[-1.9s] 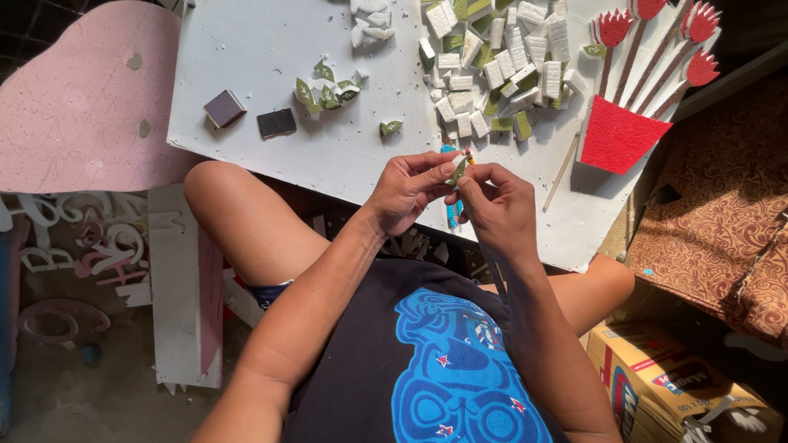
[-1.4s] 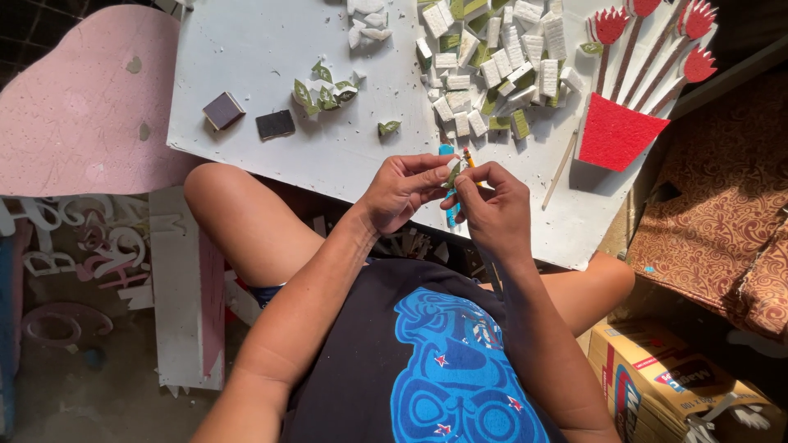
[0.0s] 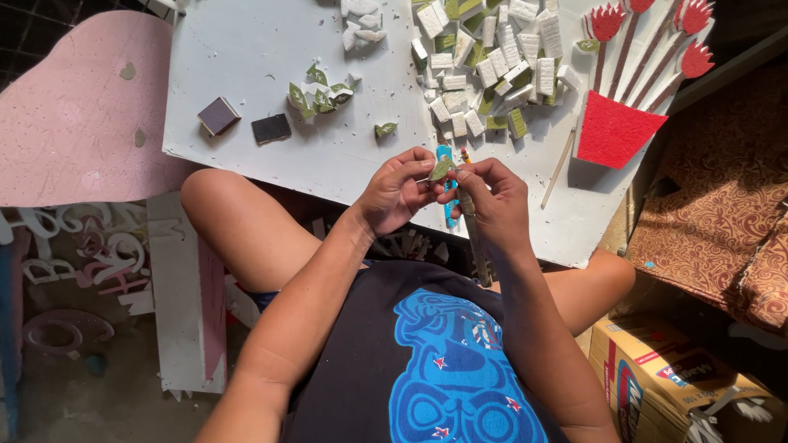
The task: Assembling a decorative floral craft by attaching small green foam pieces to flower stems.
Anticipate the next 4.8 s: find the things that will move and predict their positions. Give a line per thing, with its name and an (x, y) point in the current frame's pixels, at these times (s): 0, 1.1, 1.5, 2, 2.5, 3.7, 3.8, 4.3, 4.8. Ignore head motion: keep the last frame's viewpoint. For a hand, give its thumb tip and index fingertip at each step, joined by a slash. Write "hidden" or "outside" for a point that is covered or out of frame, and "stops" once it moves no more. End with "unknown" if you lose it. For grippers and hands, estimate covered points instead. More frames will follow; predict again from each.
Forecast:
left hand: (429, 162)/(433, 160) (436, 167)/(443, 150) (438, 168)/(445, 150) (438, 168)/(444, 152) (437, 166)/(443, 150) (440, 170)/(446, 153) stops

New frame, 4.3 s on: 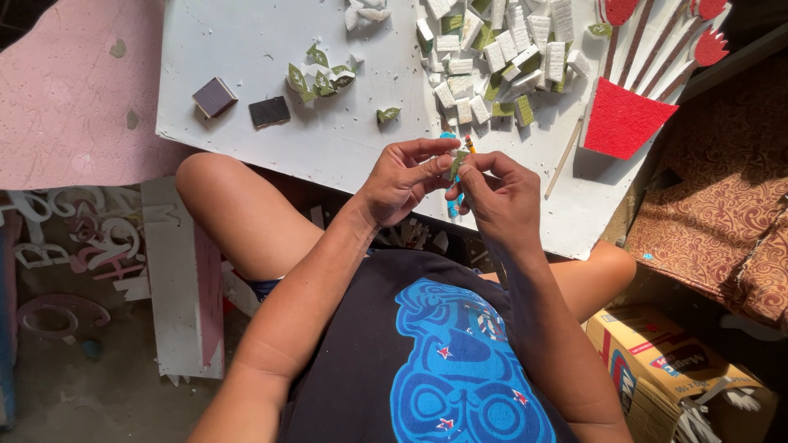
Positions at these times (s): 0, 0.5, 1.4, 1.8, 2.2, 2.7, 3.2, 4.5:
right hand: (461, 165)/(459, 174) (461, 167)/(459, 178) (467, 165)/(463, 173) (468, 164)/(464, 170) (463, 167)/(459, 175) (474, 166)/(466, 171) (466, 166)/(462, 172) (483, 169)/(476, 174)

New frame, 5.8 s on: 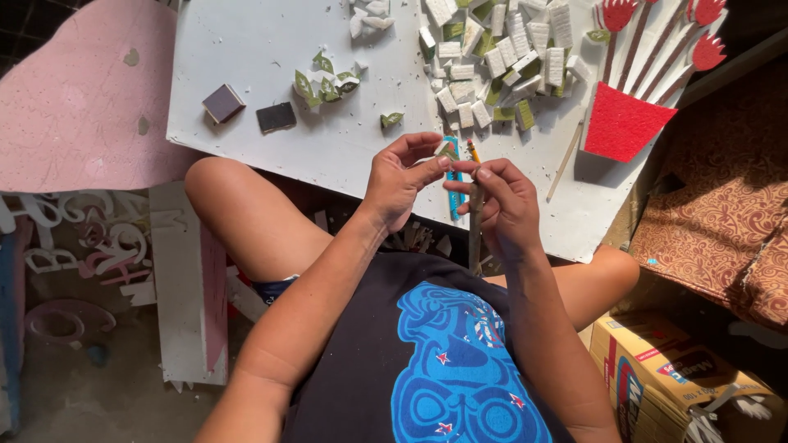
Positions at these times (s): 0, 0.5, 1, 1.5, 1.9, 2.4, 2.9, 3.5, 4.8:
left hand: (450, 158)/(441, 133) (440, 157)/(443, 142) (444, 163)/(451, 144) (444, 167)/(450, 144) (441, 167)/(448, 144) (441, 168)/(445, 146) (444, 166)/(450, 142) stops
right hand: (483, 168)/(479, 175) (481, 160)/(476, 164) (471, 160)/(470, 165) (464, 164)/(461, 171) (461, 163)/(456, 171) (457, 167)/(452, 174) (461, 165)/(456, 175) stops

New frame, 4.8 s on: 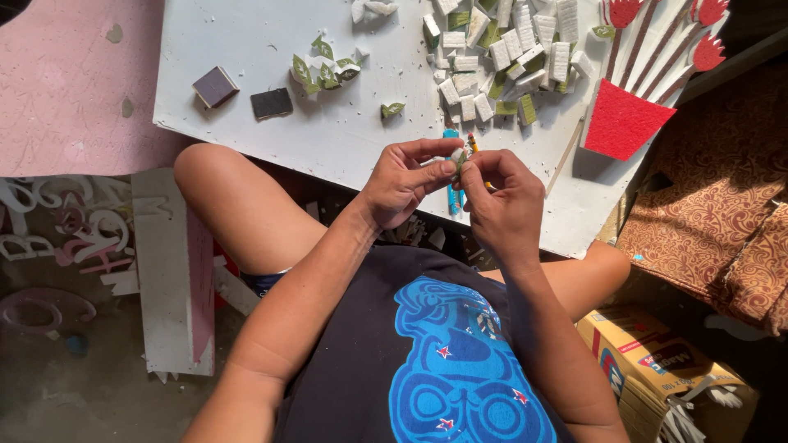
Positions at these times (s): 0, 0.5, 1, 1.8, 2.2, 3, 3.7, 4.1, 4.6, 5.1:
left hand: (452, 163)/(458, 139) (447, 158)/(455, 132) (451, 158)/(456, 135) (453, 162)/(458, 138) (457, 163)/(460, 139) (462, 167)/(465, 146) stops
right hand: (467, 164)/(464, 175) (484, 164)/(478, 166) (473, 165)/(469, 169) (472, 166)/(467, 174) (475, 168)/(471, 176) (478, 172)/(473, 180) (478, 179)/(476, 189) (484, 177)/(480, 185) stops

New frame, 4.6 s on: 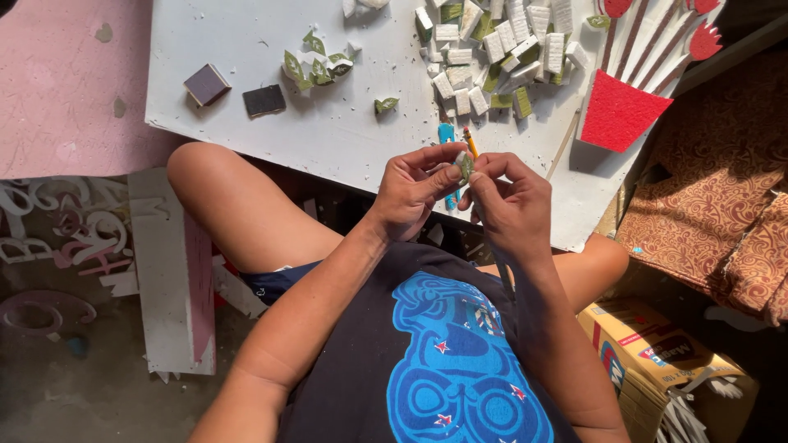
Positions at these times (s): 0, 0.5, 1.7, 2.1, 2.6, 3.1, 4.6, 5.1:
small green and white foam leaf: (464, 166) (465, 166) (436, 149) (433, 140) (431, 141) (443, 150) stops
left hand: (460, 169)/(462, 146) (458, 169)/(461, 144) (425, 148)/(431, 122) (438, 157)/(436, 116) (437, 143)/(433, 123) (437, 147)/(442, 126) (432, 144)/(443, 126) (431, 146)/(440, 128)
right hand: (475, 176)/(469, 185) (475, 172)/(470, 180) (492, 184)/(486, 186) (453, 197)/(454, 202) (459, 197)/(458, 201) (463, 156)/(462, 159) (454, 163)/(451, 175) (466, 158)/(460, 164)

